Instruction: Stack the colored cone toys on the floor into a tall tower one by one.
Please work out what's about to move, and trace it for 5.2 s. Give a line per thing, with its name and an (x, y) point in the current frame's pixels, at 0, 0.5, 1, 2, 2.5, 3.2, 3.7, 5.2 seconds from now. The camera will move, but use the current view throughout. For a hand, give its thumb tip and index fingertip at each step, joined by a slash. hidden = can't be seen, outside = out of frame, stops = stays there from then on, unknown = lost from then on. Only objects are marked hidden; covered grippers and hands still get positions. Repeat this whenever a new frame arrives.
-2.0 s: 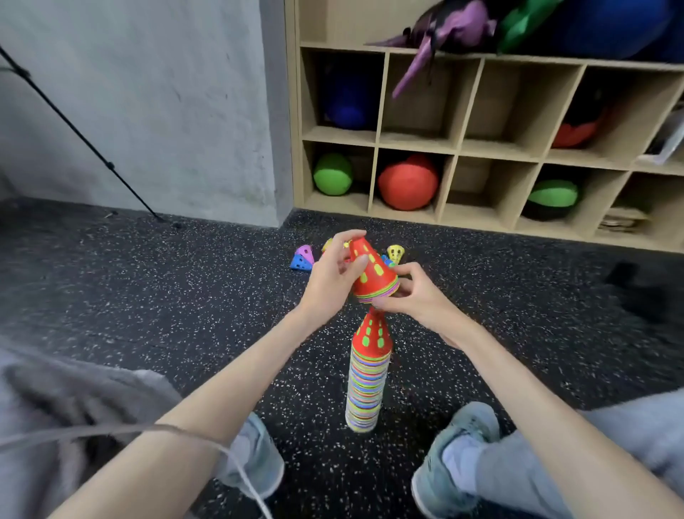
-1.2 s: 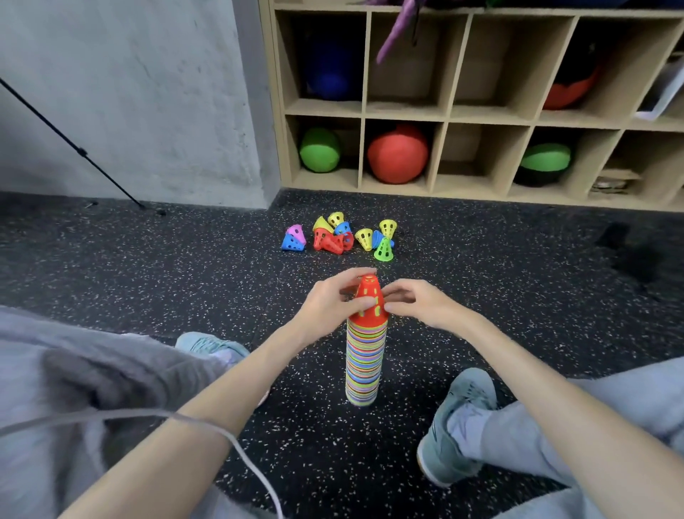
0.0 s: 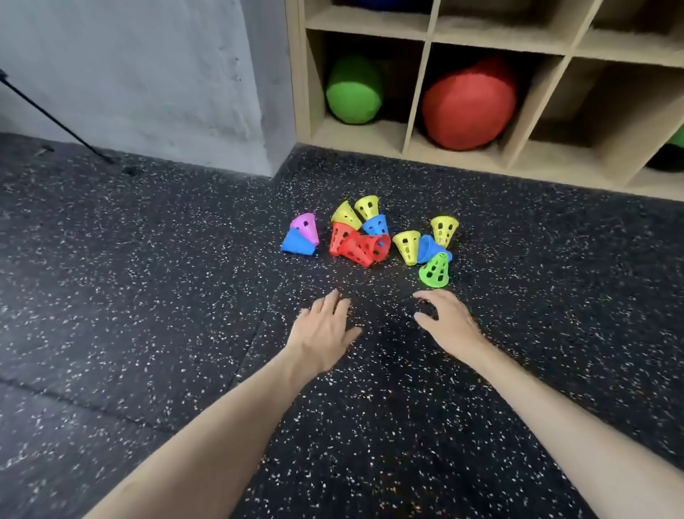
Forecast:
green cone: (435, 272) (431, 271) (426, 286) (413, 261) (379, 279) (377, 284) (378, 284) hidden
red cone: (357, 249) (357, 249) (357, 247) (378, 293) (376, 302) (375, 301) (376, 301) hidden
blue cone: (297, 243) (297, 243) (297, 243) (297, 243) (297, 243) (297, 243) (317, 256) (368, 285)
left hand: (359, 325)/(344, 295) (364, 293)/(351, 268) (371, 268)/(355, 247) (377, 276)/(386, 272) (385, 296)/(371, 258) (315, 261)/(302, 244) (302, 259)/(310, 252) (375, 290)/(365, 263)
right hand: (417, 315)/(414, 295) (432, 280)/(435, 252) (438, 265)/(433, 253) (430, 246)/(422, 249) (388, 274)/(381, 277) (380, 284)/(375, 283) (381, 284)/(375, 283) (389, 260)/(379, 262)

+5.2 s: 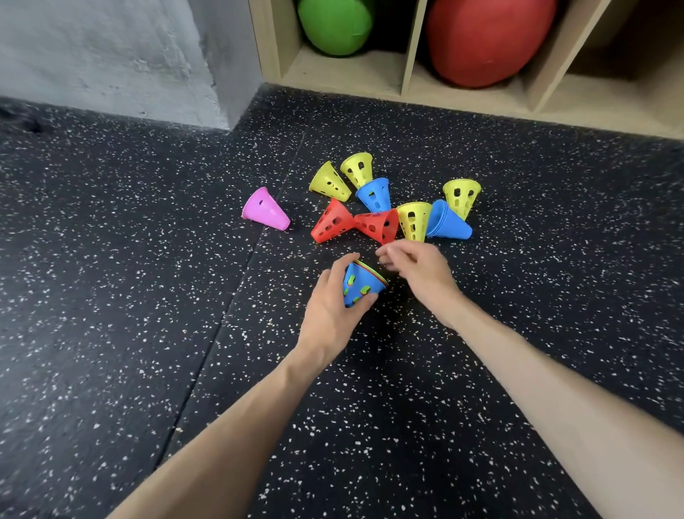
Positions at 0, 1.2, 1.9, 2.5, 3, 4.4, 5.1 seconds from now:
yellow cone: (414, 219) (376, 255) (363, 270) (368, 276) (392, 266) hidden hidden
pink cone: (264, 210) (264, 210) (264, 210) (273, 208) (289, 253) (388, 279) (383, 265)
left hand: (372, 292)/(356, 254) (370, 293)/(342, 260) (319, 253)/(301, 232) (280, 235)/(270, 206) (279, 233)/(292, 231) (392, 301)/(377, 258) (388, 291)/(359, 254)
right hand: (391, 249)/(376, 252) (392, 247)/(386, 254) (365, 289)/(368, 294) (369, 297)/(378, 306) (388, 284)/(388, 290) (416, 252)/(403, 255) (380, 228)/(368, 217)

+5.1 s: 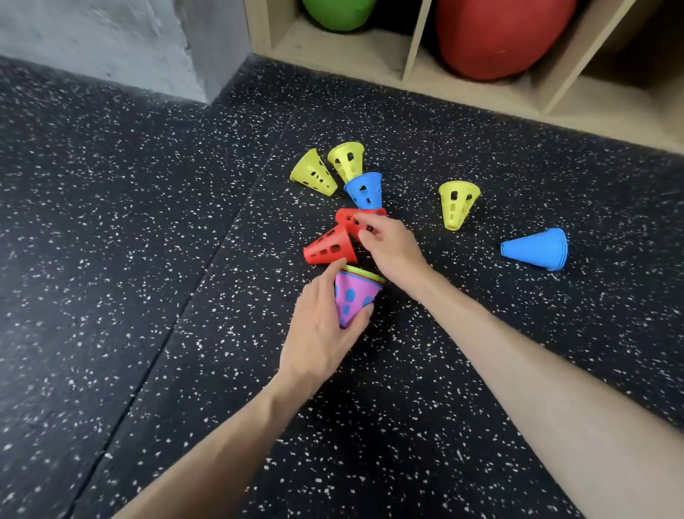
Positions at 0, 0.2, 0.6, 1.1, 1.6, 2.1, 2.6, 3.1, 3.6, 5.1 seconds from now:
pink cone: (355, 295) (355, 295) (360, 297) (369, 304) (391, 308) (393, 306) (388, 304) (395, 330) hidden hidden
red cone: (358, 220) (373, 230) (374, 271) (389, 292) hidden hidden hidden hidden hidden hidden
blue cone: (538, 249) (538, 249) (538, 249) (538, 249) (528, 292) (510, 288) (410, 292) (490, 446) hidden hidden
left hand: (368, 305)/(338, 260) (368, 305)/(337, 259) (370, 312)/(341, 265) (373, 324)/(363, 265) (393, 326)/(391, 270) (393, 324)/(390, 268) (393, 328)/(386, 270) (412, 397)/(406, 310) unknown
right hand: (365, 231)/(353, 216) (395, 223)/(379, 216) (377, 258)/(367, 260) (393, 274)/(378, 281) (508, 300)/(511, 285) (522, 301)/(515, 285) (426, 302)/(406, 285) (479, 362)/(458, 354) unknown

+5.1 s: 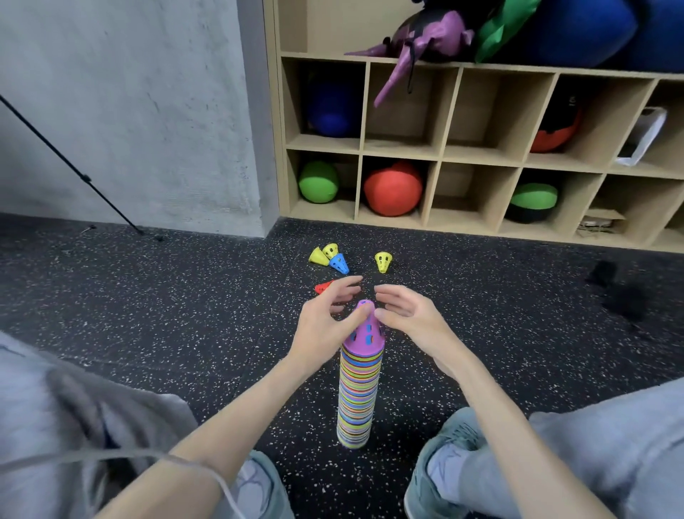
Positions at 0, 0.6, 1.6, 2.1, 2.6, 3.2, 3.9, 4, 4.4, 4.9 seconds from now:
red cone: (322, 288) hidden (323, 292) (331, 287) (334, 290) (334, 301) (335, 299) (335, 299) (336, 299) (330, 298)
blue cone: (339, 263) (339, 263) (339, 263) (339, 263) (339, 263) (339, 263) (337, 263) (337, 263) (338, 274) (334, 287)
left hand: (368, 305)/(361, 277) (341, 281)/(332, 258) (329, 303)/(323, 294) (335, 295)/(326, 280) (342, 289)/(327, 278) (340, 295)/(324, 289) (341, 294)/(325, 288) (341, 294)/(325, 288) (341, 294)/(325, 287) (337, 292)/(317, 287)
right hand: (372, 313)/(374, 290) (366, 274)/(365, 252) (351, 312)/(350, 299) (342, 290)/(335, 281) (346, 288)/(340, 286) (351, 274)/(346, 263) (342, 270)/(336, 253) (342, 269)/(337, 253) (345, 268)/(342, 266) (341, 281)/(339, 281)

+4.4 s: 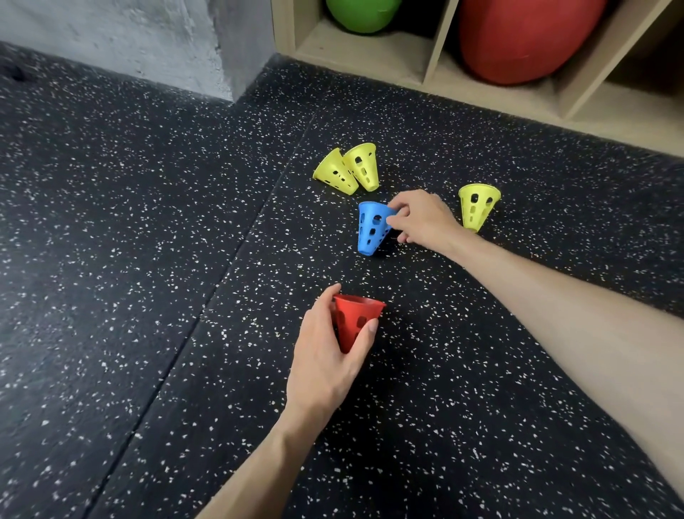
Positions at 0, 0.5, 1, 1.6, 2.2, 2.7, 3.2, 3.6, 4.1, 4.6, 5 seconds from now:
red cone: (357, 320) (343, 312) (350, 312) (351, 311) (349, 310) (346, 312) (366, 279) (392, 264) (387, 270) (446, 214) (400, 262)
blue cone: (373, 226) (357, 274) (355, 291) (356, 290) (355, 289) (345, 292) hidden hidden hidden hidden hidden
yellow cone: (478, 204) (478, 204) (478, 204) (475, 205) (414, 224) (344, 286) (373, 255) (411, 251) (407, 258) (477, 209) hidden
yellow cone: (336, 172) (336, 172) (336, 172) (336, 172) (336, 172) (336, 172) (336, 172) (336, 172) (343, 185) (365, 250) (383, 278)
left hand: (373, 321)/(336, 282) (361, 310)/(316, 274) (363, 314)/(336, 277) (363, 314)/(336, 276) (365, 313)/(334, 274) (365, 310)/(321, 273) (351, 277)/(321, 249) (333, 194)/(314, 155) (337, 201)/(331, 191) (345, 231)/(354, 232) (386, 286)/(390, 250)
right hand: (392, 219)/(384, 211) (377, 266)/(372, 266) (387, 262)/(374, 261) (473, 229)/(466, 195) (434, 212)/(430, 211) (358, 289)/(356, 294) (380, 274)/(378, 274) (410, 267)/(408, 272) (405, 272)/(399, 278) (469, 225)/(463, 223) (409, 275)/(401, 280)

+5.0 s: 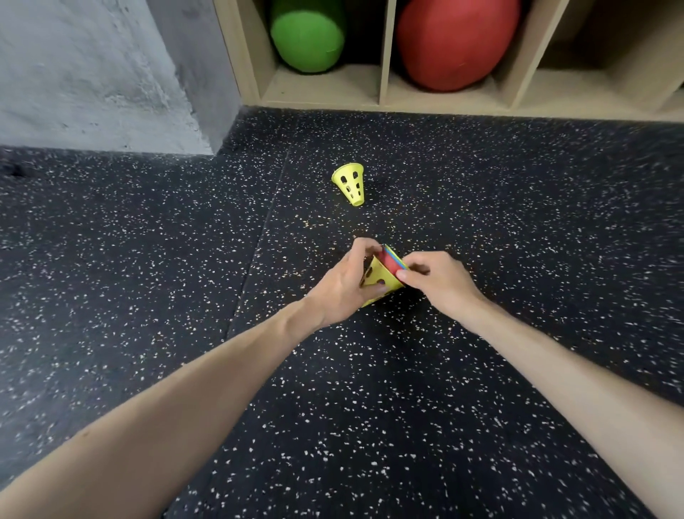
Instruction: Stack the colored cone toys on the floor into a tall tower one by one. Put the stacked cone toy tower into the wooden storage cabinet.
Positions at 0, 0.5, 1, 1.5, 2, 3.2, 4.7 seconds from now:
yellow cone: (378, 280) (385, 271) (399, 278) (401, 280) (410, 283) hidden hidden
yellow cone: (349, 182) (349, 182) (355, 182) (375, 181) (394, 192) hidden hidden
left hand: (382, 287)/(379, 254) (370, 235)/(356, 209) (363, 203)/(342, 166) (379, 202)/(358, 160) (386, 205)/(385, 192) unknown
right hand: (401, 272)/(394, 278) (406, 279)/(400, 275) (417, 290)/(412, 285) (418, 296)/(415, 296) (429, 298)/(421, 291) unknown

